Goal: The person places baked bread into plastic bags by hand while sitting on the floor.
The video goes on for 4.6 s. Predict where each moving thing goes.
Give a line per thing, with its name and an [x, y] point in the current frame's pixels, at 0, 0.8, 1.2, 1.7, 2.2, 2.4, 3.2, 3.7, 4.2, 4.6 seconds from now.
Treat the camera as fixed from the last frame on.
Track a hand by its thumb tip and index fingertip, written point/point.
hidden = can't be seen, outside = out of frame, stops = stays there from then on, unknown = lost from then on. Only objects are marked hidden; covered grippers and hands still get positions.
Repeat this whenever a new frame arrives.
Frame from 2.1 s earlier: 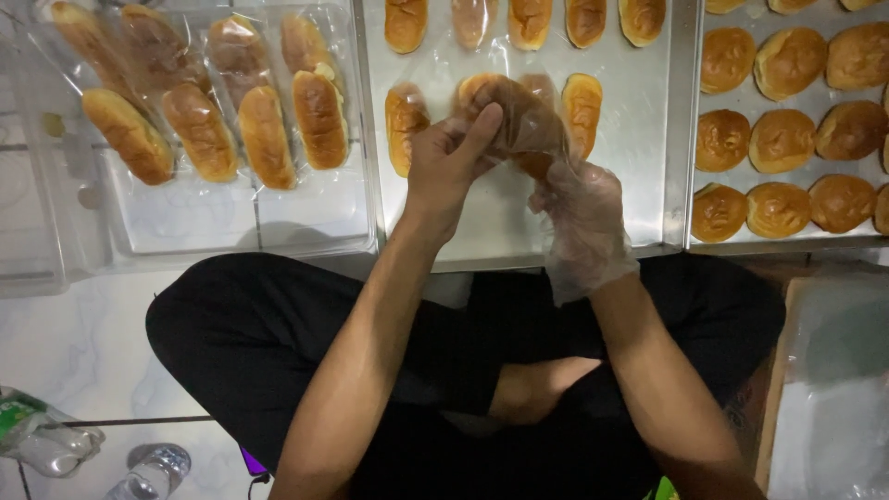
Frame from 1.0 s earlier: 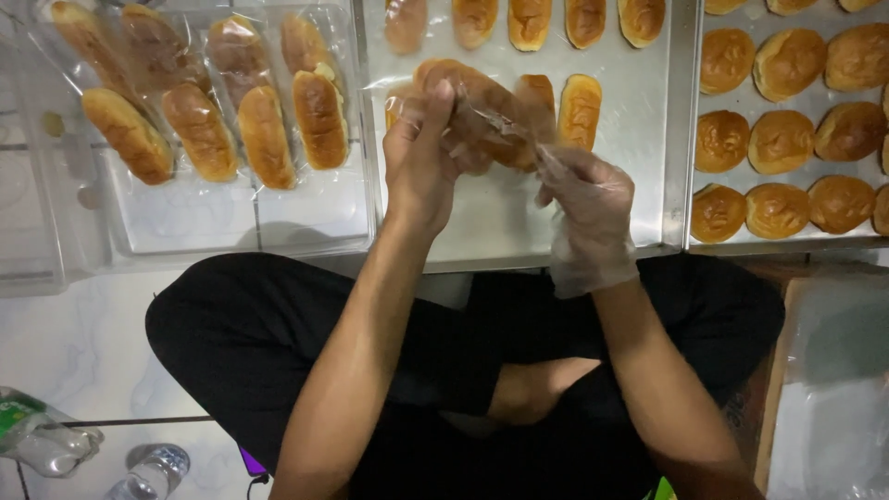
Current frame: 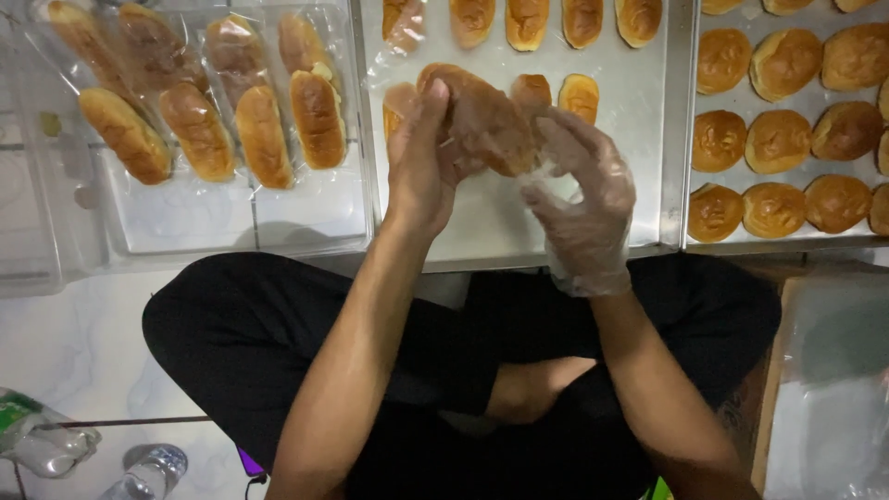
oblong bread roll: [478, 119] [494, 127] [497, 130] stops
clear plastic bag: [468, 107] [485, 114] [487, 115] [492, 114] stops
left hand: [436, 92]/[465, 98] [455, 96]/[487, 114] [459, 97]/[492, 116] [465, 100]/[496, 116] [469, 103]/[501, 123] [471, 105]/[500, 129] [475, 97]/[499, 125] [471, 98]/[488, 109] [471, 90]/[495, 113] [456, 97]/[488, 102]

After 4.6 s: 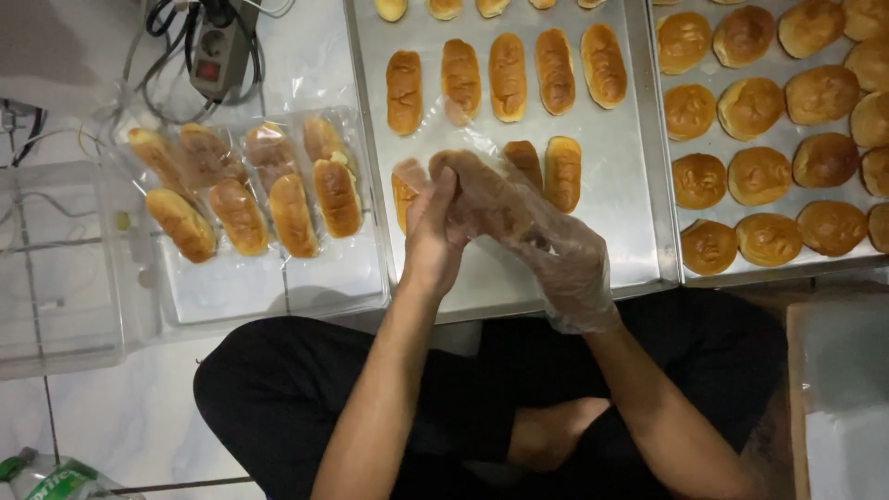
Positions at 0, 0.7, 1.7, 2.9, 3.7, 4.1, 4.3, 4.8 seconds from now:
left hand: [442, 176]/[471, 176] [461, 182]/[477, 185] [459, 180]/[471, 174] [466, 180]/[479, 180] [469, 179]/[482, 182] [468, 181]/[479, 180] [447, 172]/[463, 172] [446, 175]/[463, 190]
right hand: [492, 242]/[514, 199] [529, 227]/[519, 225] [521, 242]/[520, 228] [540, 242]/[538, 218] [541, 240]/[542, 229] [527, 233]/[523, 236] [505, 232]/[514, 217] [490, 249]/[503, 200]

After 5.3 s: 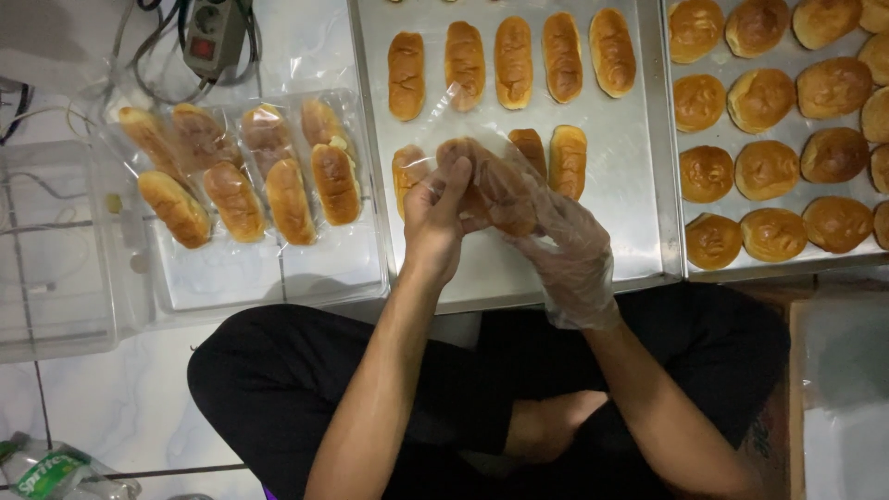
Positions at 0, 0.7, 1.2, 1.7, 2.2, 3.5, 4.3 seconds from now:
left hand: [459, 159]/[479, 178] [462, 159]/[482, 174] [463, 166]/[482, 175] [465, 166]/[487, 180] [468, 167]/[487, 181] [476, 167]/[492, 186] [478, 165]/[485, 198]
right hand: [494, 232]/[519, 178] [496, 231]/[525, 178] [497, 229]/[525, 172] [498, 223]/[525, 172] [492, 223]/[521, 183] [498, 216]/[527, 198] [498, 220]/[522, 202]

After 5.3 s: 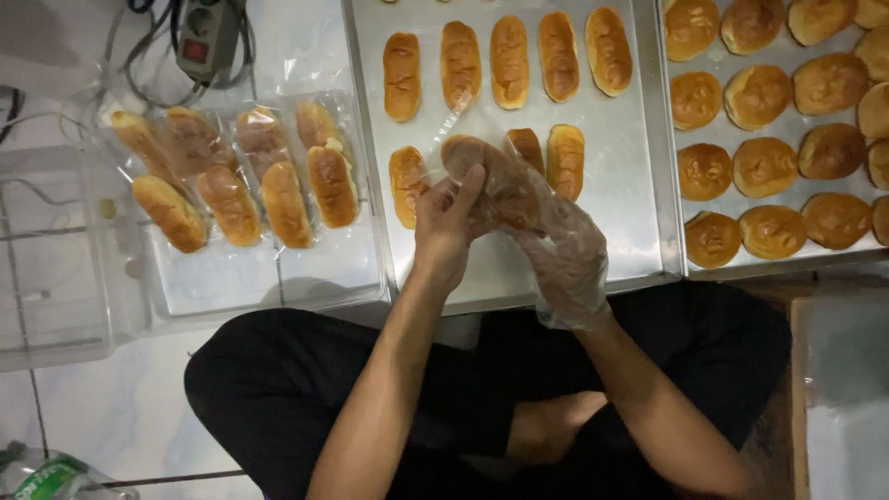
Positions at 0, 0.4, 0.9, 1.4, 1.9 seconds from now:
oblong bread roll: [492, 182] [491, 183] [490, 181] [462, 168] [458, 171]
clear plastic bag: [485, 171] [485, 172] [482, 170] [460, 163] [455, 166]
left hand: [476, 166]/[484, 196] [474, 167]/[481, 197] [469, 165]/[484, 186] [436, 161]/[456, 169] [426, 153]/[443, 169]
right hand: [497, 223]/[523, 196] [495, 221]/[522, 200] [495, 223]/[524, 190] [529, 212]/[529, 197] [542, 224]/[535, 208]

